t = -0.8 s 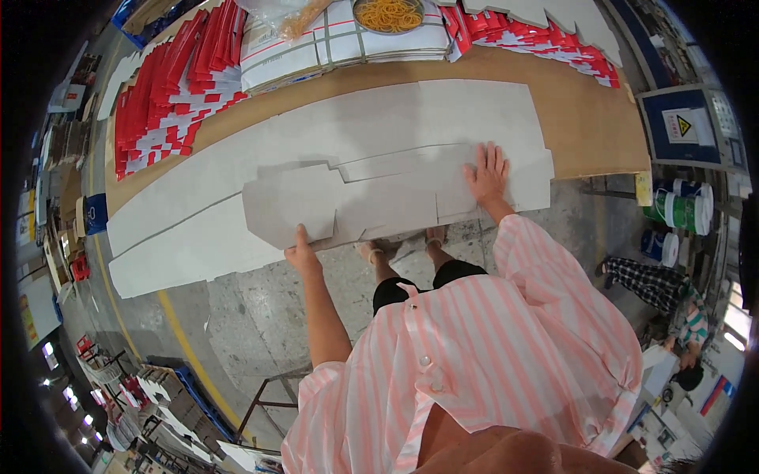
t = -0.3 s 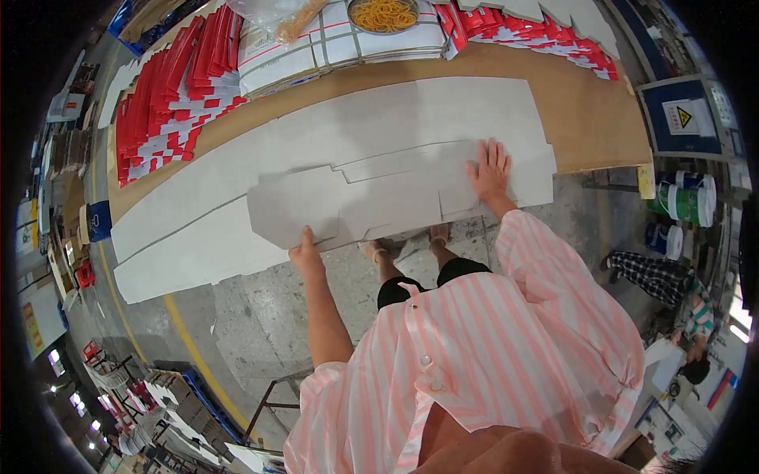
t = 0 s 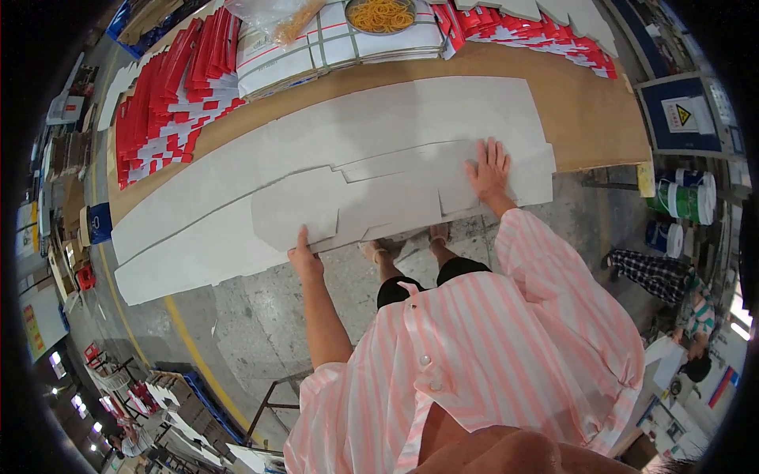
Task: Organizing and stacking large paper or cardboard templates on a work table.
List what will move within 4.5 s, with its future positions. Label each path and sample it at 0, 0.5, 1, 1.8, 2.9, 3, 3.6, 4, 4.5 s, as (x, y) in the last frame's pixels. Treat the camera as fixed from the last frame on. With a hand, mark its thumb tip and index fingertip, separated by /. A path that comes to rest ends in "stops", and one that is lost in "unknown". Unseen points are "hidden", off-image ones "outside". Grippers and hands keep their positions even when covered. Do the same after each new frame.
white die-cut cardboard template: (377, 198) (373, 204) (381, 201) (381, 200) (384, 199) (383, 198) (395, 189) stops
left hand: (301, 229)/(307, 228) (310, 232)/(315, 236) (298, 222)/(293, 218) (291, 216)/(294, 218) (291, 219)/(292, 218) (293, 221)/(290, 214) (396, 89)/(402, 77) (414, 79)/(422, 75) (356, 85)/(360, 82)

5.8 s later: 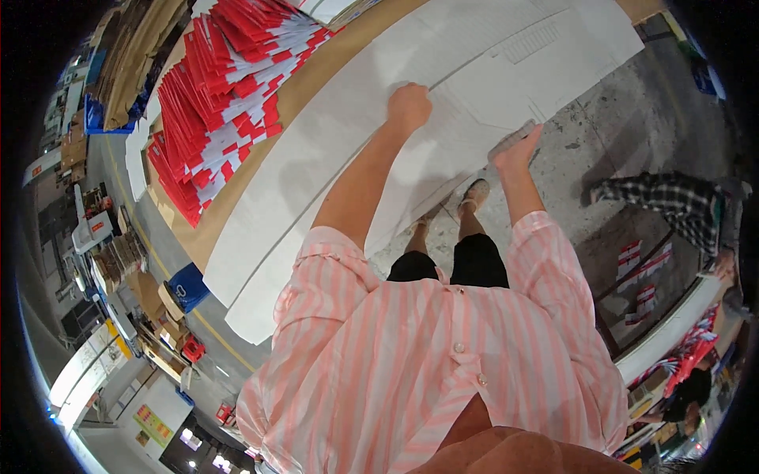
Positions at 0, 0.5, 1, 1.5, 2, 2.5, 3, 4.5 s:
left hand: (420, 99)/(423, 95) (385, 128)/(389, 126) (350, 161)/(356, 159) (323, 195)/(329, 190) (307, 221)/(311, 218) (305, 224)/(308, 218) (326, 195)/(325, 190) (373, 151)/(368, 138)
right hand: (541, 127)/(521, 120) (514, 141)/(492, 132) (484, 166)/(464, 162) (422, 239)/(431, 235) (397, 270)/(396, 260) (395, 270)/(393, 262) (410, 207)/(399, 189) (470, 214)/(466, 216)

